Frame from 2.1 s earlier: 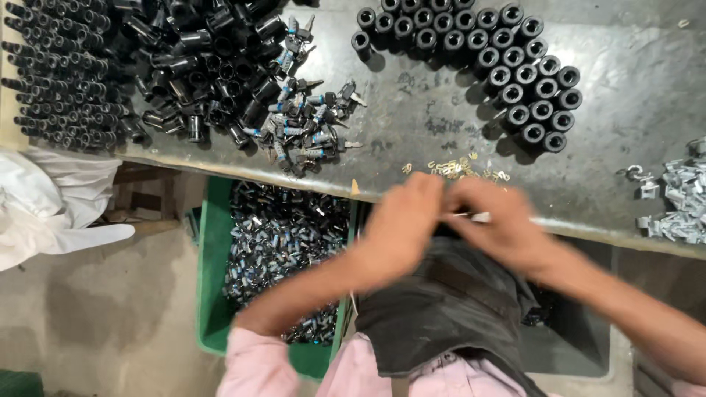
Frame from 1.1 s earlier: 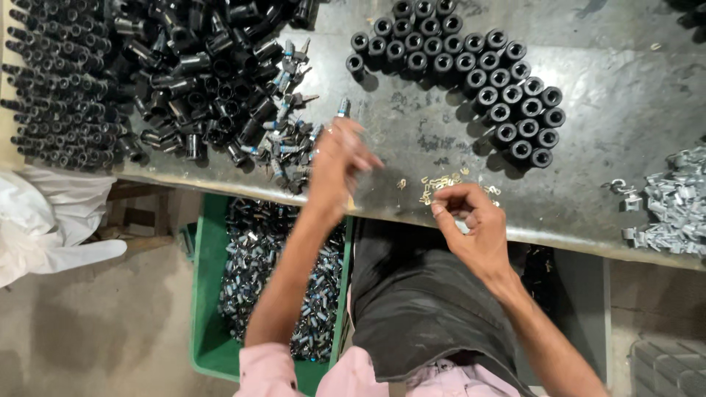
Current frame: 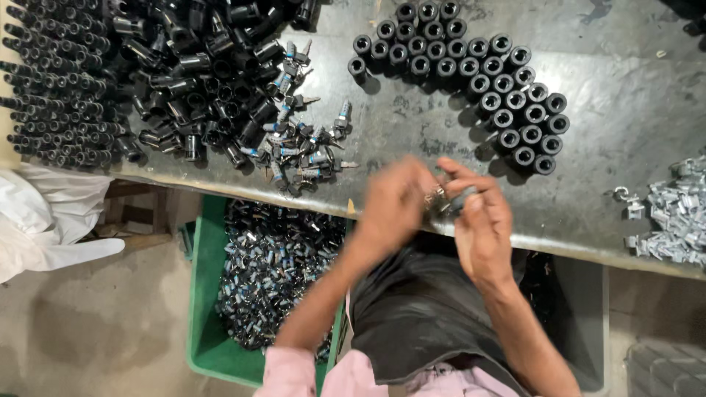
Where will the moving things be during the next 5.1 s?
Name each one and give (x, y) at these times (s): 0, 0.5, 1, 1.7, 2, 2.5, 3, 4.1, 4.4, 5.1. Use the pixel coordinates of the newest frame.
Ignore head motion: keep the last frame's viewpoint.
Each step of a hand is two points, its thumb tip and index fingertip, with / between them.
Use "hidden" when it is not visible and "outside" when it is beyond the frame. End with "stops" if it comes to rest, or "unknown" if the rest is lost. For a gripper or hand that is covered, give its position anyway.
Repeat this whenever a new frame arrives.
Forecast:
black cylindrical lock housing: (357, 69) (398, 148) (412, 201) hidden hidden hidden hidden hidden hidden hidden
black cylindrical lock housing: (509, 139) (509, 139) (509, 139) (509, 139) (509, 139) (509, 139) (509, 139) (463, 191) hidden hidden
lock core with key: (461, 200) (463, 200) (442, 204) hidden hidden hidden hidden hidden hidden hidden
lock core with key: (343, 117) (343, 117) (343, 117) (343, 117) (343, 117) (355, 154) (432, 204) (490, 195) (482, 216) hidden
left hand: (434, 175)/(426, 171) (417, 144)/(401, 134) (421, 210)/(423, 187) (414, 236)/(428, 212) (408, 182)/(409, 179) (356, 155)/(366, 149) (420, 213)/(426, 201) (461, 205)/(473, 181) (452, 206)/(468, 191) (304, 92)/(286, 79)
right hand: (473, 194)/(454, 183) (460, 195)/(443, 178) (454, 214)/(452, 201) (432, 241)/(434, 229) (518, 288)/(511, 252) (406, 233)/(407, 208) (442, 211)/(449, 208) (487, 206)/(487, 184) (471, 221)/(473, 208) (577, 289)/(569, 257)

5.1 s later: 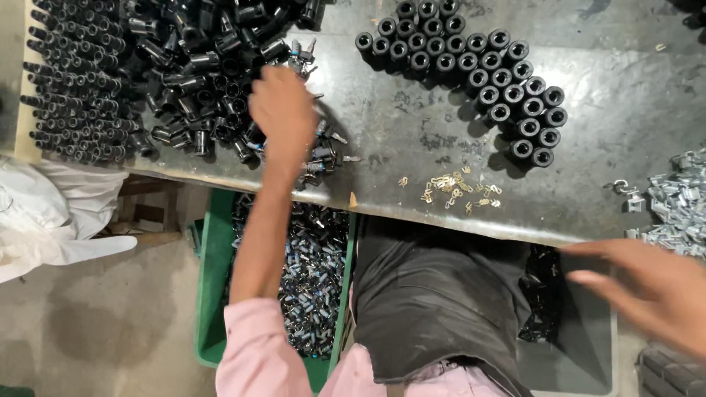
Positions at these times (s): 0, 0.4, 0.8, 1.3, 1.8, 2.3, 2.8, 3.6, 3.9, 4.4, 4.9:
lock core with key: hidden hidden (283, 64) (317, 111) (418, 194) (443, 193) (543, 191) (483, 217) hidden hidden hidden
lock core with key: hidden hidden hidden (348, 114) (348, 114) (348, 114) (348, 114) (348, 114) (348, 114) (370, 145) (393, 178)
left hand: (304, 88)/(287, 76) (328, 104)/(323, 96) (285, 65)/(289, 69) (333, 118)/(335, 105) (404, 192)/(417, 185) (437, 202)/(439, 191) (500, 128)/(501, 114) (444, 200)/(455, 183) (462, 233)/(477, 204) (356, 109)/(349, 102) (386, 178)/(392, 170)
right hand: (573, 277)/(565, 246) (407, 202)/(403, 180) (410, 229)/(409, 191) (439, 208)/(438, 200) (443, 191)/(436, 180) (452, 193)/(457, 183) (555, 180)/(533, 169) (458, 211)/(465, 201) (475, 228)/(485, 211) (411, 227)/(410, 195) (428, 205)/(423, 195)

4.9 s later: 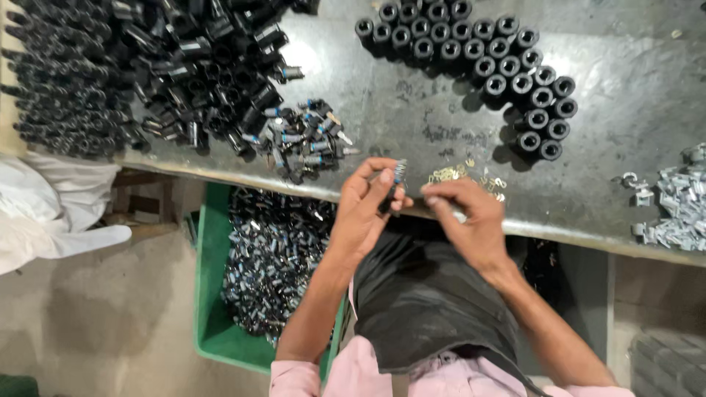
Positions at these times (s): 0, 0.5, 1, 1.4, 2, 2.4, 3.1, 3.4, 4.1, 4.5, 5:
black cylindrical lock housing: (494, 86) (494, 86) (496, 90) (479, 160) hidden hidden hidden hidden hidden hidden hidden
lock core with key: (397, 176) (441, 185) (554, 180) (507, 169) hidden hidden hidden hidden hidden hidden hidden
lock core with key: (289, 74) (289, 74) (289, 74) (289, 74) (289, 74) (289, 74) (380, 151) (424, 188) (451, 189) (475, 190) (526, 177)
left hand: (390, 175)/(396, 167) (432, 195)/(432, 181) (495, 118)/(495, 97) (471, 172)/(486, 147) (447, 187)/(468, 171) (351, 113)/(353, 102) (348, 141)/(356, 132) (411, 190)/(421, 182) (444, 200)/(449, 185) (464, 202)/(470, 190) (431, 66)/(423, 48)
right hand: (432, 204)/(427, 194) (451, 189)/(462, 181) (553, 184)/(533, 175) (505, 182)/(501, 157) (470, 199)/(466, 190) (575, 276)/(569, 240) (412, 223)/(414, 197) (446, 203)/(450, 194) (469, 191)/(480, 175) (493, 199)/(504, 189) (528, 183)/(512, 174)

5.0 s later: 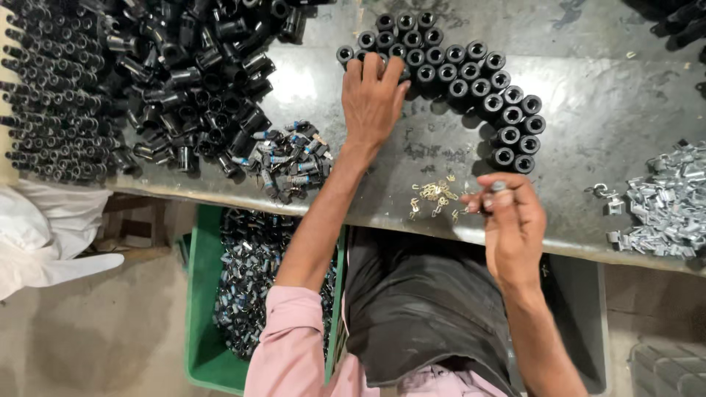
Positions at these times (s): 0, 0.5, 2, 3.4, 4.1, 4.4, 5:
black cylindrical lock housing: (400, 73) (431, 192) hidden hidden hidden hidden hidden
black cylindrical lock housing: (378, 64) (378, 64) (378, 64) (378, 64) (418, 155) hidden hidden
lock core with key: (498, 190) (450, 191) hidden hidden hidden hidden hidden
lock core with key: hidden hidden (291, 118) (433, 201) (451, 179) (452, 202) hidden
left hand: (408, 88)/(399, 72) (434, 200)/(441, 173) (297, 122)/(289, 111) (424, 210)/(426, 205) (420, 161)/(414, 135) (423, 194)/(436, 178) (407, 234)/(406, 213)
right hand: (500, 195)/(486, 187) (453, 200)/(450, 182) (441, 242)/(442, 224) (437, 204)/(438, 187) (459, 190)/(445, 169) (437, 208)/(441, 192) (558, 274)/(551, 230)

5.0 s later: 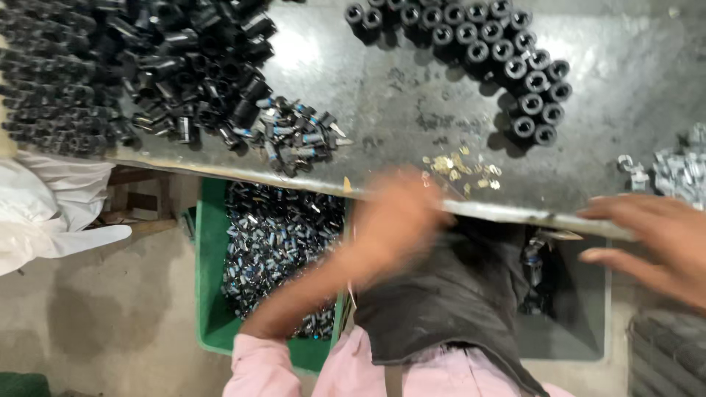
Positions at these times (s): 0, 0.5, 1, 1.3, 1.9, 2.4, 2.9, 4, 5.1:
black cylindrical lock housing: (373, 20) (373, 20) (373, 20) (373, 20) (373, 20) (373, 20) (437, 132) hidden hidden
lock core with key: hidden hidden hidden (390, 136) (443, 179) (490, 168) (467, 159) (471, 185) (467, 197)
left hand: (420, 214)/(419, 192) (300, 95)/(295, 85) (297, 126)/(294, 128) (379, 139)/(400, 133) (435, 192)/(437, 172) (432, 118)/(415, 91) (432, 143)/(435, 106) (438, 173)/(450, 155) (442, 195)/(452, 180)
right hand: (577, 259)/(573, 213) (419, 189)/(428, 164) (415, 208)/(418, 200) (450, 183)/(452, 175) (456, 185)/(469, 180) (499, 169)/(481, 161) (471, 170)/(459, 147) (448, 190)/(458, 175) (455, 207)/(477, 187)

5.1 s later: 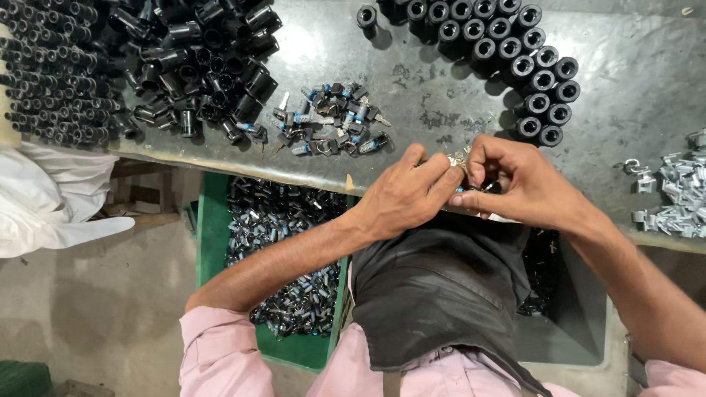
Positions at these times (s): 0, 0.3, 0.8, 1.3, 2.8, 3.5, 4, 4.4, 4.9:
black cylindrical lock housing: (367, 20) (367, 20) (367, 20) (367, 20) (367, 20) (367, 20) (367, 20) (367, 20) (418, 130)
lock core with key: (468, 190) (445, 181) (437, 190) (470, 186) hidden hidden hidden hidden hidden
lock core with key: hidden hidden hidden hidden hidden (406, 165) (425, 165) (483, 150) (444, 148)
left hand: (443, 188)/(452, 171) (426, 185)/(444, 158) (423, 189)/(442, 170) (437, 182)/(446, 165) (362, 113)/(356, 100) (394, 164)/(404, 161) (416, 171)/(423, 165) (381, 39)/(345, 10) (424, 159)/(430, 136)
right hand: (456, 199)/(479, 179) (457, 190)/(451, 175) (446, 197)/(448, 183) (450, 191)/(466, 172) (418, 197)/(425, 170) (430, 175)/(433, 163) (433, 166)/(440, 154) (481, 158)/(467, 147) (443, 156)/(442, 134)

